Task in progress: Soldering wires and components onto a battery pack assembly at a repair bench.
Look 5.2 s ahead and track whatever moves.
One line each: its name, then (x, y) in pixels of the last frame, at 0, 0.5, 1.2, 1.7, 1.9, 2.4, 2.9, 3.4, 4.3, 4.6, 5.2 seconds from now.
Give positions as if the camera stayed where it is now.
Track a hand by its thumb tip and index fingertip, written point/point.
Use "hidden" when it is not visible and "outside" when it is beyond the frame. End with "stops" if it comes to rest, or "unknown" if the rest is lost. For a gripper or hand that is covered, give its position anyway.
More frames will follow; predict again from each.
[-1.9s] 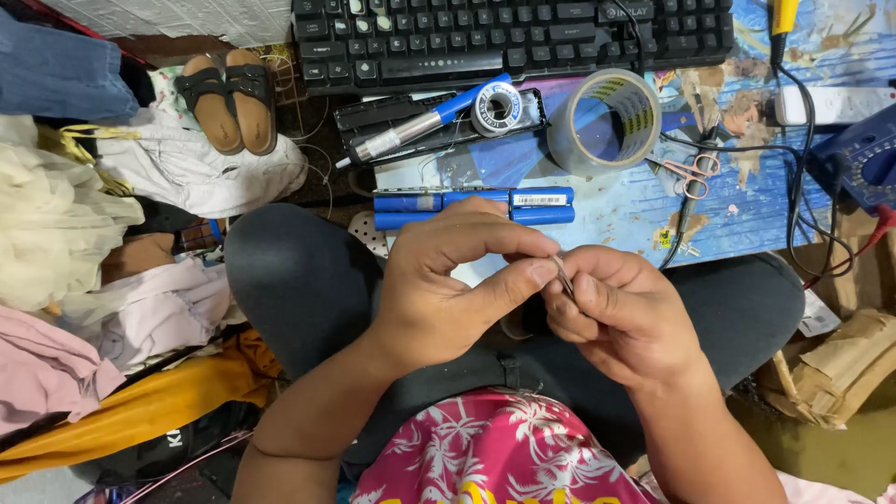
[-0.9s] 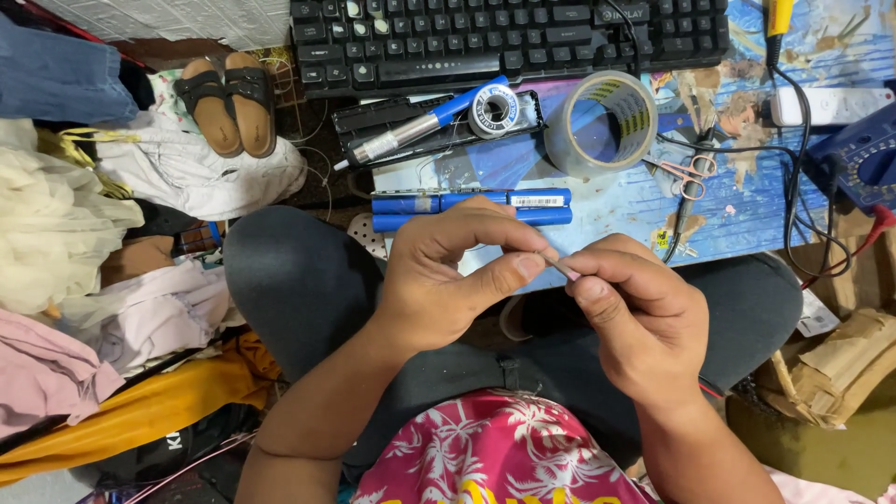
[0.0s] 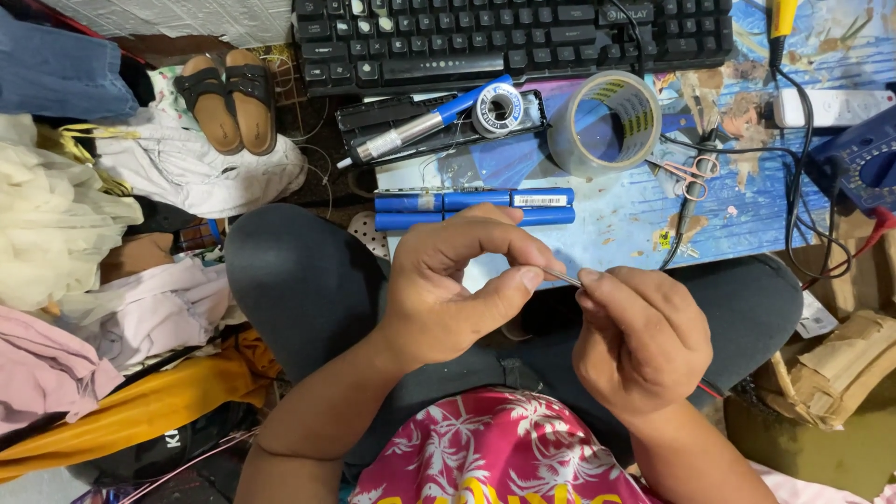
metal tweezers: (577, 283) (583, 293) (587, 292) (586, 291) (582, 288) (586, 281) (582, 253) (565, 243) (546, 228) (542, 231) (540, 224)
blue battery pack with circuit board: (473, 204) (473, 204) (473, 204) (473, 204) (473, 204) (473, 204) (473, 204) (477, 212) (499, 220) stops
left hand: (537, 269)/(544, 273) (541, 279)/(548, 283) (546, 281)/(554, 284) (548, 275)/(552, 284) (546, 270)/(553, 279) (532, 251)/(563, 268) (479, 200)/(486, 182) (478, 238)/(472, 183) (503, 222)/(494, 216) stops
right hand: (596, 291)/(589, 280) (604, 296)/(602, 290) (599, 299)/(598, 286) (613, 293)/(593, 287) (595, 292)/(585, 282) (588, 292)/(581, 272) (590, 260)/(580, 251) (573, 250)/(563, 240) (596, 221)/(556, 225) stops

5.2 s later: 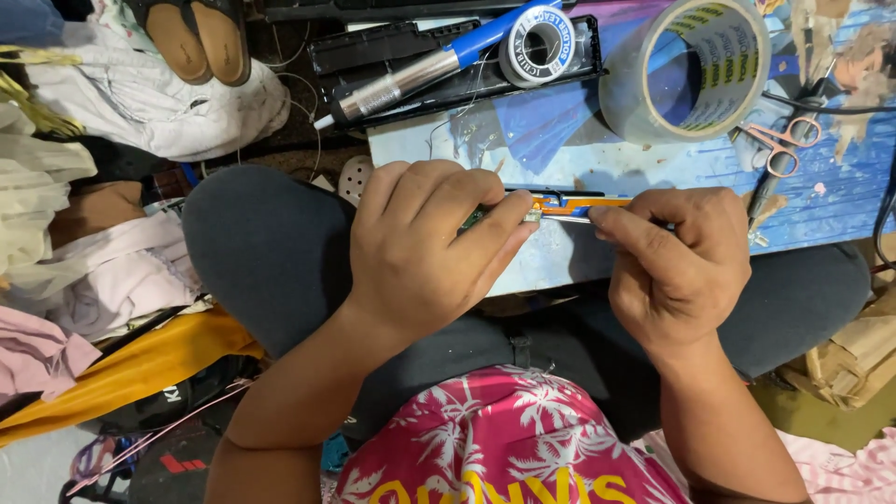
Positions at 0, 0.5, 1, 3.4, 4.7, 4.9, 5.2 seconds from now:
metal tweezers: (584, 220) (595, 231) (586, 235) (610, 235) stops
blue battery pack with circuit board: (529, 209) (526, 205) (529, 206) (555, 206) (562, 217) (566, 214) (595, 181)
left hand: (535, 209)/(524, 202) (537, 207)/(523, 198) (539, 205)/(520, 198) (543, 212)/(523, 187) (543, 224)/(529, 202) (548, 219)/(539, 197) (579, 189)/(556, 177)
right hand: (650, 215)/(597, 213) (652, 220)/(606, 222) (611, 235)/(602, 229) unknown

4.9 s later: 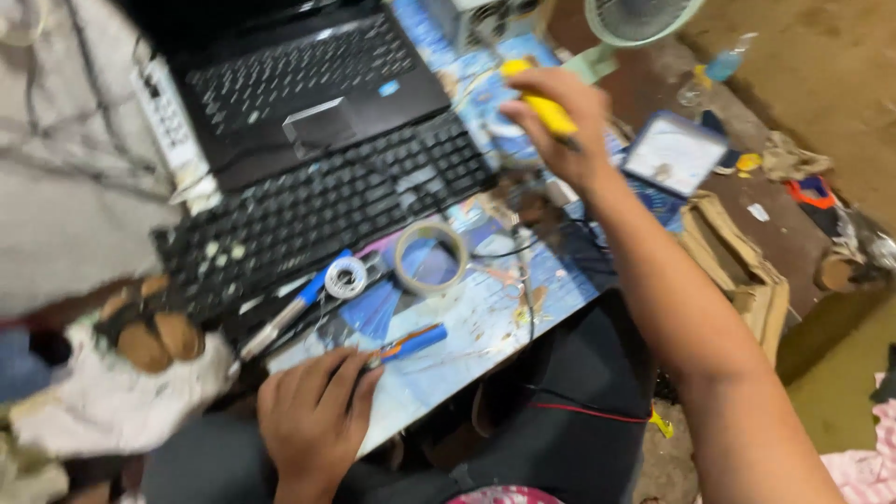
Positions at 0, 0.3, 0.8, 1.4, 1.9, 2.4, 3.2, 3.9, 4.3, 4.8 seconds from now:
blue battery pack with circuit board: (372, 360) (370, 336) (351, 354) (345, 374) stops
yellow-handled soldering iron: (529, 84) (553, 234) (502, 339) (498, 345) (499, 345) (493, 347) (498, 349) (495, 347) (493, 341) (496, 338)
left hand: (376, 366)/(366, 356) (373, 343)/(361, 342) (366, 348)/(342, 354) (356, 369)/(340, 371) stops
right hand: (504, 105)/(509, 86) (558, 254)/(565, 215) (520, 352)/(499, 328) (514, 357)/(499, 335) (514, 358)/(501, 333) (509, 362)/(495, 337) (517, 362)/(497, 337) (509, 357)/(493, 336) (506, 349)/(492, 328) (507, 346)/(494, 324)

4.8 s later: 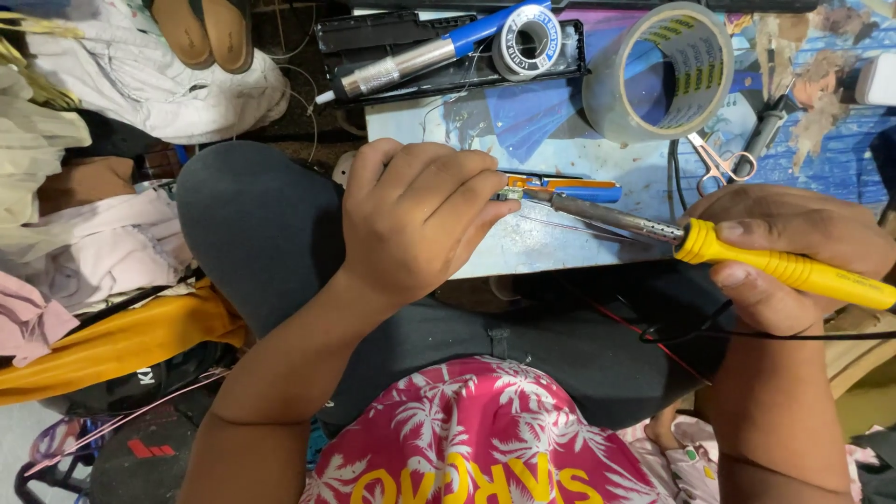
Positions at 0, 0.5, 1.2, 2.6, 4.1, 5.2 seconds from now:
blue battery pack with circuit board: (505, 188) (504, 188) (505, 186) (502, 192) (567, 148) (567, 148)
yellow-handled soldering iron: (710, 245) (712, 246) (707, 245) (741, 226) (790, 219) (780, 233)
left hand: (522, 192)/(493, 184) (522, 191)/(491, 184) (522, 190)/(490, 184) (509, 194)/(497, 174) (404, 63)/(406, 55) (475, 127)/(529, 115)
right hand: (720, 263)/(721, 227) (723, 263)/(726, 228) (720, 264)/(720, 225) (766, 255)/(764, 224) (817, 254)/(822, 218) (818, 251)/(804, 225)

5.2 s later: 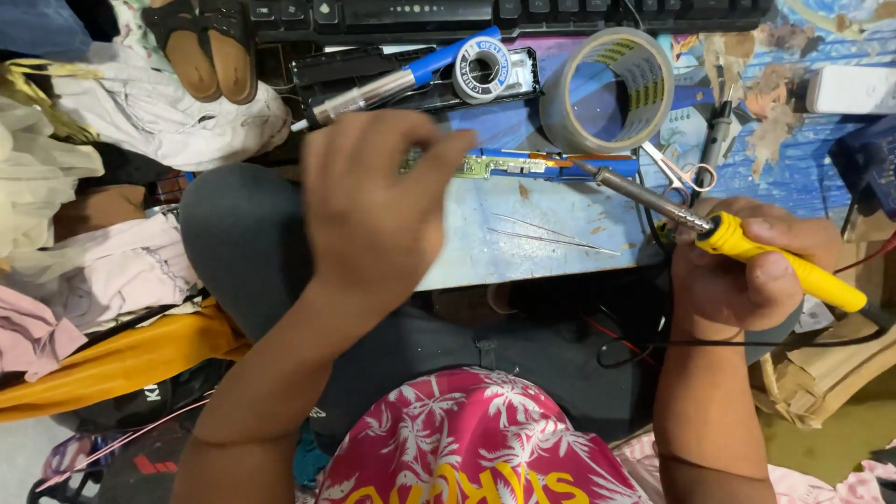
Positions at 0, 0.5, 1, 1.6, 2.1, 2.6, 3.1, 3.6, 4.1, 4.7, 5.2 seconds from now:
yellow-handled soldering iron: (729, 238) (713, 242) (703, 241) stops
left hand: (426, 148)/(471, 136) (500, 138)/(527, 154) (499, 140)/(527, 152) (499, 140)/(526, 151) (494, 138)/(525, 150) (476, 132)/(483, 123) (395, 138)/(402, 135) (374, 201)/(389, 199) (345, 147)/(351, 130) (333, 121)/(326, 89) (337, 128)/(323, 91)
right hand: (764, 254)/(751, 230) (745, 261)/(727, 237) (735, 260)/(720, 237) (730, 260)/(713, 233) (732, 260)/(718, 235) (730, 260)/(713, 234) (731, 259)/(714, 233) (724, 256)/(712, 233) stops

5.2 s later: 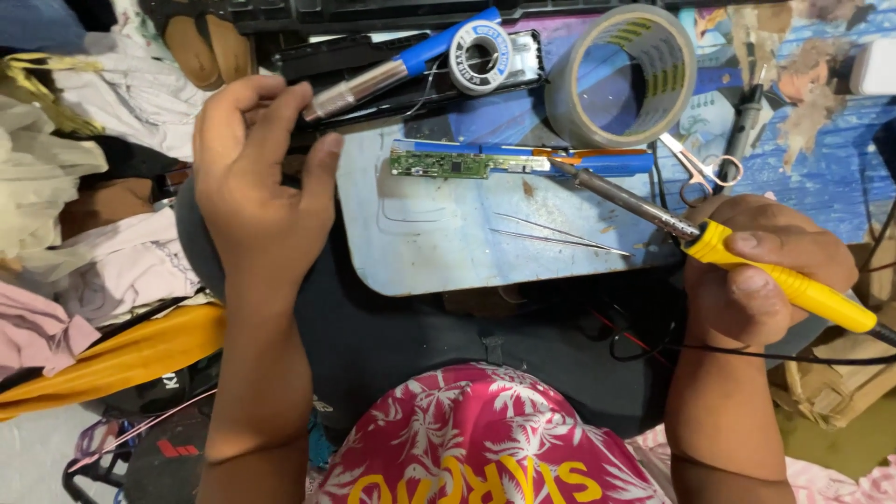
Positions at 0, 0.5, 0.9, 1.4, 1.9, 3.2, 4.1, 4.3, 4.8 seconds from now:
blue and silver desoldering pump: (391, 71) (391, 71) (391, 64) (258, 43) (262, 122) (354, 144) (390, 256) (394, 256) (366, 189)
left hand: (322, 129)/(304, 89) (350, 91)/(350, 64) (389, 69)/(391, 44) (271, 51)/outside (254, 139)/(275, 31) (330, 156)/(374, 68) (420, 244)/(419, 226) (377, 249)/(418, 219) (398, 158)/(433, 148)
right hand: (742, 267)/(733, 244) (738, 267)/(729, 241) (737, 269)/(727, 241) (738, 265)/(729, 238) (737, 265)/(727, 239) (739, 268)/(731, 241) (755, 268)/(739, 240) stops

